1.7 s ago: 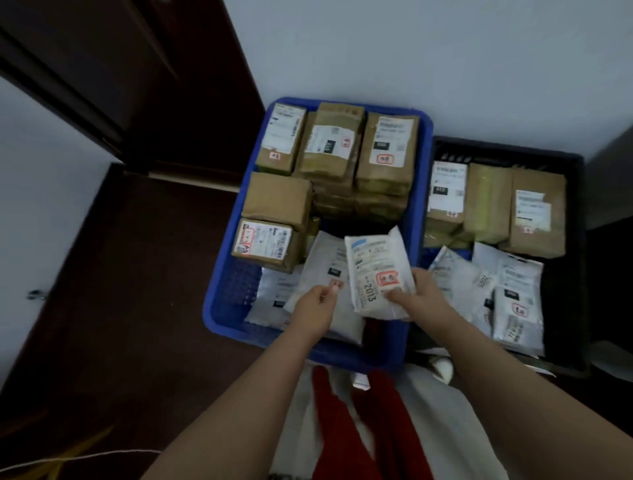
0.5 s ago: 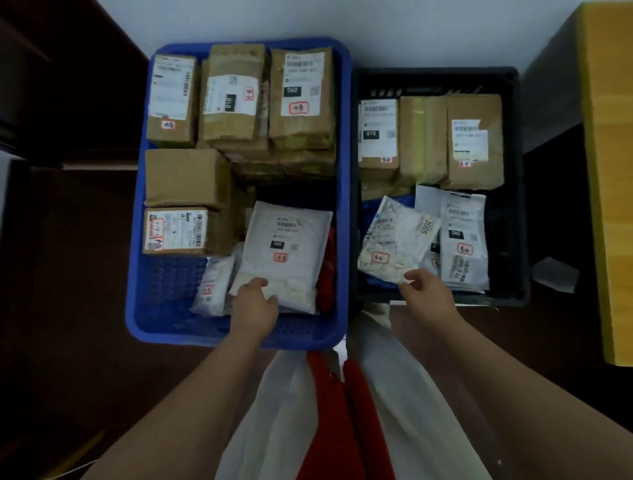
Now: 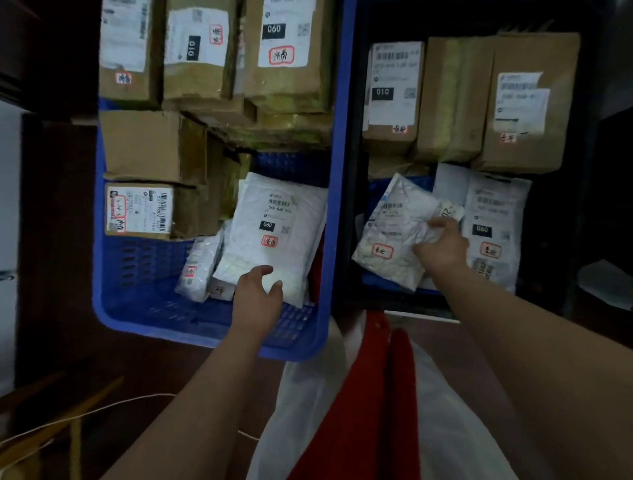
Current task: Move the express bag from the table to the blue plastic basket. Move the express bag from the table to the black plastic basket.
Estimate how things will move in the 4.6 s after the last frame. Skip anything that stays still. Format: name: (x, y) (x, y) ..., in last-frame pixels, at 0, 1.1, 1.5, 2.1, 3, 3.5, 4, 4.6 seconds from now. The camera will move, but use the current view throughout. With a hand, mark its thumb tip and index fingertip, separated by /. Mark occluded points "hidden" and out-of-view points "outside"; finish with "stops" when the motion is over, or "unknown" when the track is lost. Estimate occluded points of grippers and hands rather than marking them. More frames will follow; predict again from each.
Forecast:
small crinkled white mailer: (404, 231) (392, 225) stops
left hand: (276, 280)/(270, 266) (256, 268)/(260, 248) (565, 313)/(577, 271) outside outside outside unknown
right hand: (415, 245)/(427, 224) (381, 287)/(405, 256) outside unknown

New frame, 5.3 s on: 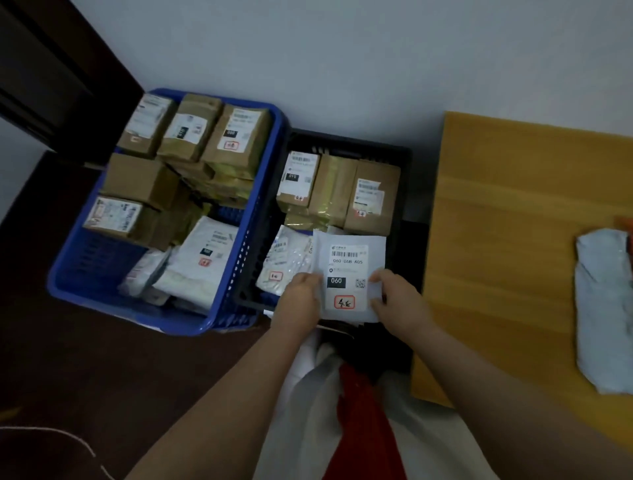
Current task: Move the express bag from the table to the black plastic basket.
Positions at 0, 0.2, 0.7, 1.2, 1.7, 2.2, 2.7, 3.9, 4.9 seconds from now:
white Deeyeo mailer: outside outside outside outside outside (615, 275) (613, 270) (471, 279) (362, 279)
narrow white mailer: outside outside outside outside outside outside (554, 324) (587, 342) (587, 342)
left hand: (311, 297)/(319, 276) (309, 292)/(314, 275) (382, 265)/(388, 246) (624, 330)/(632, 317) outside (625, 348)/outside (622, 291)/(624, 278) (475, 253)/(449, 228) (336, 294)/(325, 269)
right hand: (375, 296)/(372, 279) (362, 292)/(361, 278) (418, 270)/(416, 254) outside outside outside outside (549, 246)/(543, 247) (387, 288)/(406, 254)

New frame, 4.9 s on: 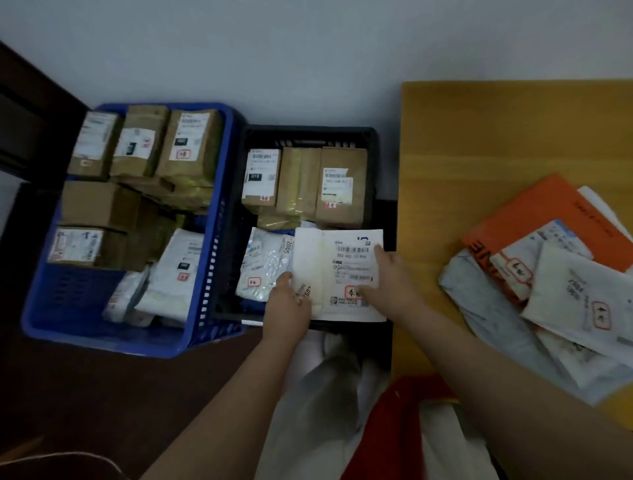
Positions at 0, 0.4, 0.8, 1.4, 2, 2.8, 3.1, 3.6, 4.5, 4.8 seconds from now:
white Deeyeo mailer: (338, 274) (271, 270) (267, 267) stops
narrow white mailer: (584, 302) (584, 302) (584, 302) (524, 294) (524, 300) (475, 207) (415, 223) (321, 278) (325, 266) (325, 266)
left hand: (304, 298)/(291, 272) (254, 298)/(235, 274) (345, 272)/(345, 253) (567, 315)/(569, 272) (578, 288)/(572, 262) (474, 234)/(464, 234) (402, 253)/(387, 244) (304, 293)/(289, 272) (465, 271)/(464, 248) (550, 304)/(548, 250)
right hand: (356, 285)/(373, 245) (299, 292)/(310, 263) (382, 264)/(378, 249) (625, 334)/outside (624, 351)/outside (540, 238)/(562, 217) (449, 247)/(470, 221) (325, 283)/(337, 265) (498, 269)/(492, 253) (586, 322)/(612, 293)

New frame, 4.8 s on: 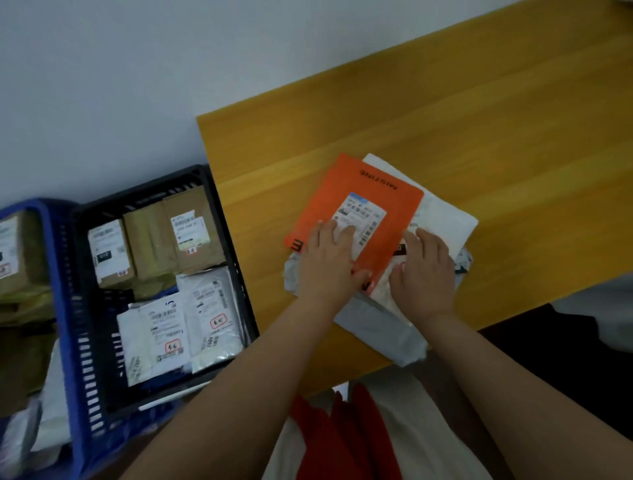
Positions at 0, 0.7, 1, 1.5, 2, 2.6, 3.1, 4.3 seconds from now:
orange Mistine mailer: (354, 218) (356, 219) (357, 228) (299, 216) (251, 291) (151, 331) (139, 332) (139, 332)
large square white mailer: (432, 226) (432, 226) (432, 226) (432, 226) (432, 226) (432, 226) (432, 226) (372, 236)
left hand: (366, 267)/(348, 223) (376, 275)/(352, 227) (368, 268)/(332, 234) (240, 230)/(220, 220) (206, 321)/(180, 307) (112, 370)/(86, 363) (220, 299)/(208, 278) (376, 289)/(371, 253)
right hand: (400, 268)/(409, 236) (407, 235)/(409, 248) (385, 223)/(389, 225) (336, 196)/(336, 203) (246, 294)/(271, 258) (148, 360)/(168, 316) (254, 281)/(258, 261) (453, 238)/(461, 229)

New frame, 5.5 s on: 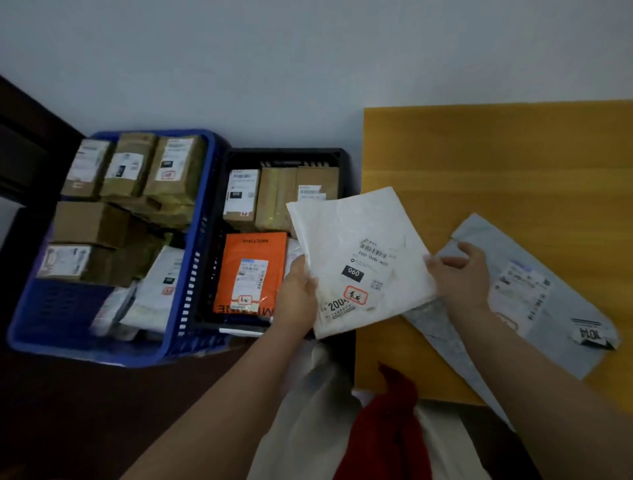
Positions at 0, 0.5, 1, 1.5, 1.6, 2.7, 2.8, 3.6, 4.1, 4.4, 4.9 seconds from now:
large square white mailer: (362, 259) (286, 286) (281, 286) (281, 282) (271, 280) stops
large gray-blue mailer: (514, 312) (514, 312) (514, 312) (514, 312) (514, 312) (478, 315) (483, 317) (344, 288) (257, 268) (255, 268) (261, 266)
left hand: (311, 276)/(309, 254) (241, 293)/(230, 265) (270, 287)/(266, 268) (301, 330)/(292, 325) (302, 311)/(293, 302) (458, 313)/(447, 282) (452, 303)/(440, 267) (296, 279)/(290, 256) (226, 275)/(215, 257) (242, 281)/(239, 261) (241, 326)/(240, 286)
right hand: (426, 253)/(458, 242) (306, 296)/(318, 277) (313, 296)/(320, 286) (323, 296)/(324, 285) (330, 290)/(329, 281) (551, 333)/(567, 309) (555, 331)/(592, 314) (394, 287)/(396, 260) (298, 277)/(308, 261) (304, 288)/(318, 269) (285, 322)/(299, 296)

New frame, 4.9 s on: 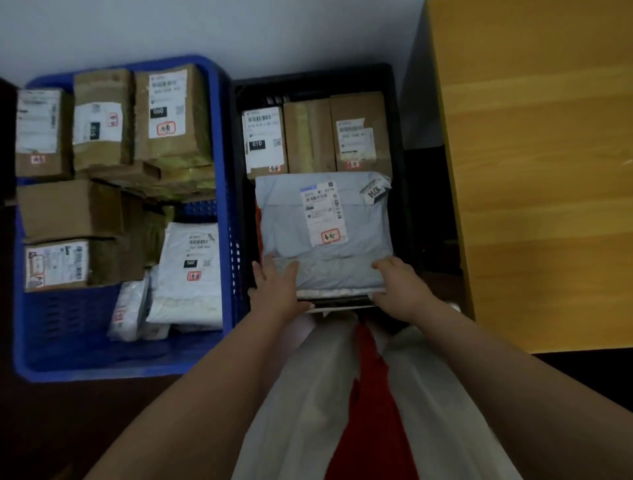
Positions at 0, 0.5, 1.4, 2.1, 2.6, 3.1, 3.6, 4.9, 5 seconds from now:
bunch of white and blue mailers: outside outside outside outside outside outside outside (606, 202) (589, 214)
left hand: (312, 305)/(295, 258) (300, 310)/(286, 290) outside unknown
right hand: (368, 293)/(373, 260) (351, 304)/(370, 276) outside unknown

